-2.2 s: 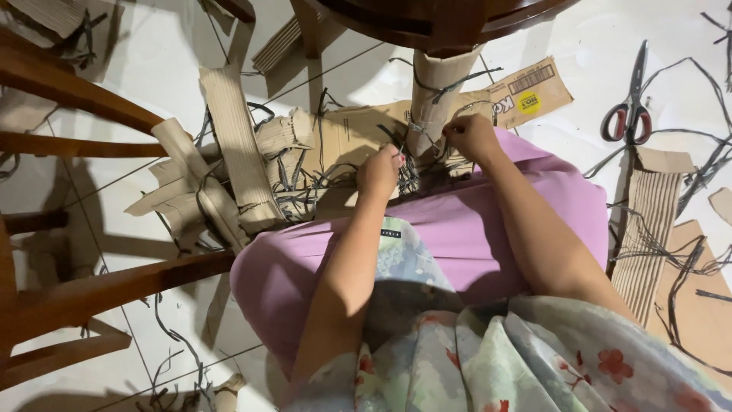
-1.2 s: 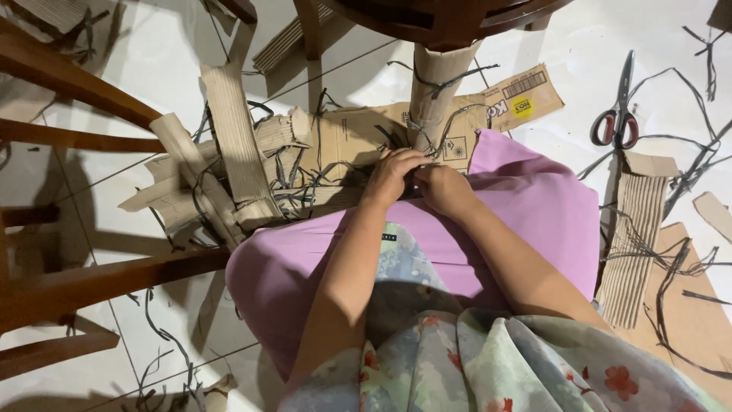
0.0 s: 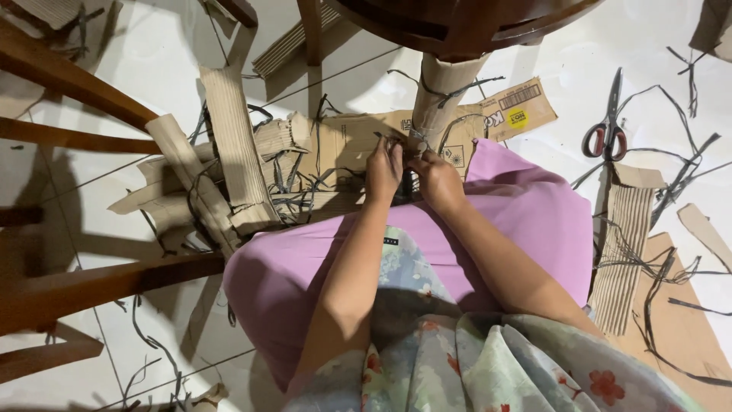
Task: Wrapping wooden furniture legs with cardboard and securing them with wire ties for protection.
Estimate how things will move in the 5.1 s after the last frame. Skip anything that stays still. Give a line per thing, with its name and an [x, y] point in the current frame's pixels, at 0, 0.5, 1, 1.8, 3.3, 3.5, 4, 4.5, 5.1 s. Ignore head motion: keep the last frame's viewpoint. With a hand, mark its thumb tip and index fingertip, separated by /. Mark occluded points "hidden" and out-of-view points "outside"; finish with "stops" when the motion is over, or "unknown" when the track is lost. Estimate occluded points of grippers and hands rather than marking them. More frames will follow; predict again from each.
black tie strand: [407, 151] [409, 153] [412, 166] [414, 161] [416, 160] [420, 161] [430, 154] stops
left hand: [397, 145]/[394, 140] [395, 147]/[394, 146] [405, 162]/[406, 165] [369, 140]/[374, 143] [371, 141]/[376, 149] [409, 178]/[408, 174] [417, 160]/[415, 158] [423, 160]/[412, 158] [415, 151]/[417, 153]
right hand: [417, 168]/[409, 167] [416, 169]/[413, 172] [419, 171]/[414, 168] [436, 161]/[434, 163] [445, 153]/[441, 152] stops

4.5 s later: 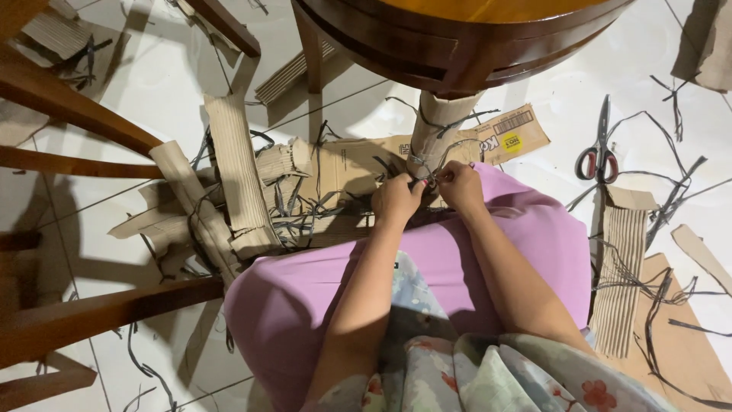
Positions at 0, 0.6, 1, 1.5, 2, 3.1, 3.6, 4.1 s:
black tie strand: [432, 181] [429, 179] [428, 181] [420, 181] [425, 180] [414, 181] stops
right hand: [440, 179]/[437, 175] [441, 180]/[439, 177] [434, 192]/[432, 187] [420, 198]/[418, 193] [415, 196]/[421, 180] [421, 183]/[418, 181] stops

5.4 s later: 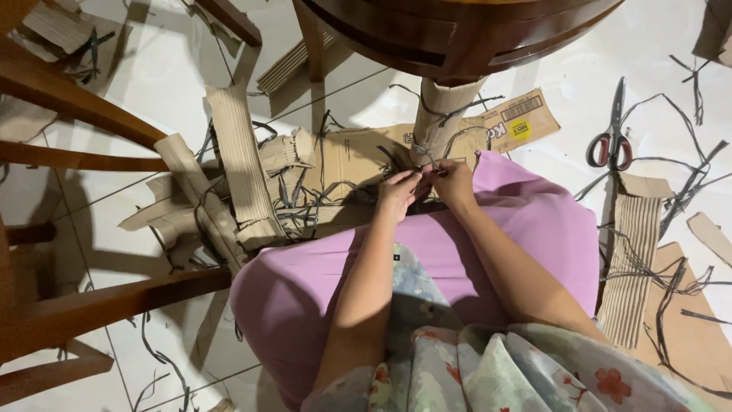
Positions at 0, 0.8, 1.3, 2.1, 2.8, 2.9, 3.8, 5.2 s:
black tie strand: [427, 169] [424, 174] [421, 173] [419, 173] [423, 171] [424, 169] [420, 174] [409, 192]
left hand: [422, 173]/[414, 170] [425, 173]/[417, 169] [417, 171]/[410, 172] [396, 159]/[399, 166] [395, 157]/[393, 164] [395, 156]/[394, 161] [396, 160]/[401, 162] [402, 203]/[398, 193]
right hand: [429, 174]/[424, 171] [420, 184]/[422, 180] [430, 182]/[430, 179] [430, 180]/[428, 179] [441, 176]/[437, 173] [442, 172]/[438, 170] [438, 183]/[434, 184] [424, 206]/[422, 205]

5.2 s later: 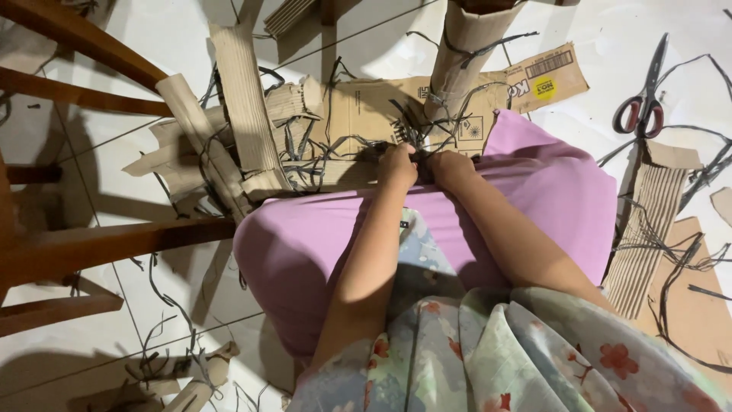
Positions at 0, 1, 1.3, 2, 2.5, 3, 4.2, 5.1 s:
black tie strand: [422, 151] [443, 129] [442, 124] [431, 124] [414, 127] [373, 130] [359, 150] [359, 150]
left hand: [414, 163]/[411, 152] [423, 151]/[418, 137] [424, 149]/[413, 121] [429, 183]/[428, 183] [441, 182]/[444, 180] [388, 147]/[380, 144] [358, 198]/[350, 200] [337, 209]/[337, 210]
right hand: [437, 168]/[435, 167] [461, 143]/[469, 135] [465, 127]/[469, 125] [428, 125]/[450, 100] [409, 123]/[429, 106] [380, 136]/[399, 121] [359, 177]/[358, 165] [297, 138]/[298, 127]

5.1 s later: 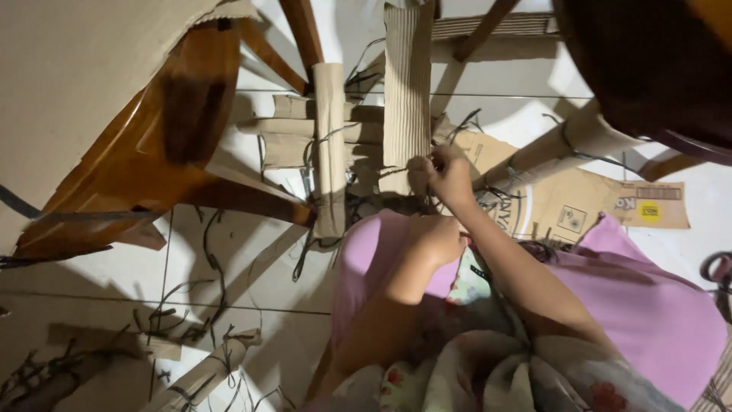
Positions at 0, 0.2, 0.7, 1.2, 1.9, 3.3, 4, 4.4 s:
corrugated cardboard strip: [406, 97] [446, 115] [545, 237] [682, 222] outside [701, 149] [651, 170] [627, 182]
short black tie strand: [430, 195] [464, 198] [612, 306] [678, 286] outside [708, 225] hidden hidden
left hand: [464, 240]/[452, 239] [468, 245]/[452, 243] [505, 232]/[516, 163] [660, 216]/[635, 205] outside [723, 182]/[681, 184] [680, 203]/[650, 200] [677, 210]/[660, 194]
right hand: [428, 159]/[431, 149] [467, 152]/[471, 121] [591, 238]/[567, 217] [677, 238]/[695, 222] outside [662, 159]/[688, 161] [609, 201]/[646, 184] [581, 206]/[612, 190]

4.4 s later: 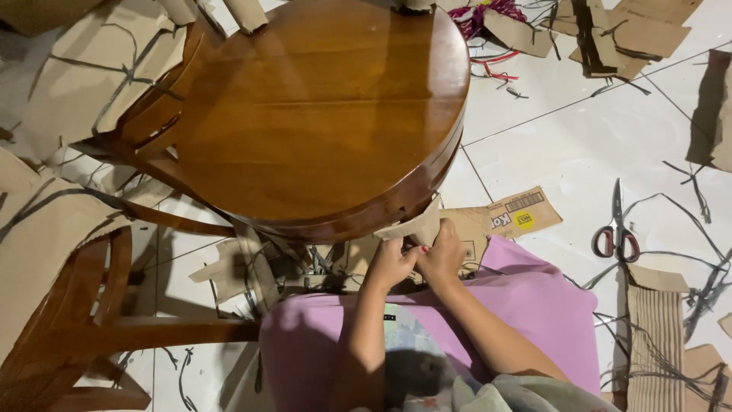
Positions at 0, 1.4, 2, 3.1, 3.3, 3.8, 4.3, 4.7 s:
corrugated cardboard strip: [417, 225] [426, 239] [425, 245] [417, 248] [417, 248] [422, 241] [424, 249] [427, 248]
short black tie strand: hidden [441, 254] [476, 229] [439, 221] [439, 223] [438, 225] [473, 203] hidden
left hand: [425, 237]/[422, 229] [424, 256]/[400, 239] [425, 254]/[396, 235] [400, 243]/[397, 230] [400, 242]/[393, 225] [420, 238]/[397, 226] stops
right hand: [424, 249]/[435, 230] [455, 262]/[457, 256] [504, 235]/[498, 214] [413, 236]/[447, 208] [407, 235]/[448, 203] [414, 243]/[440, 207] [479, 223]/[481, 215] [483, 279]/[491, 284]

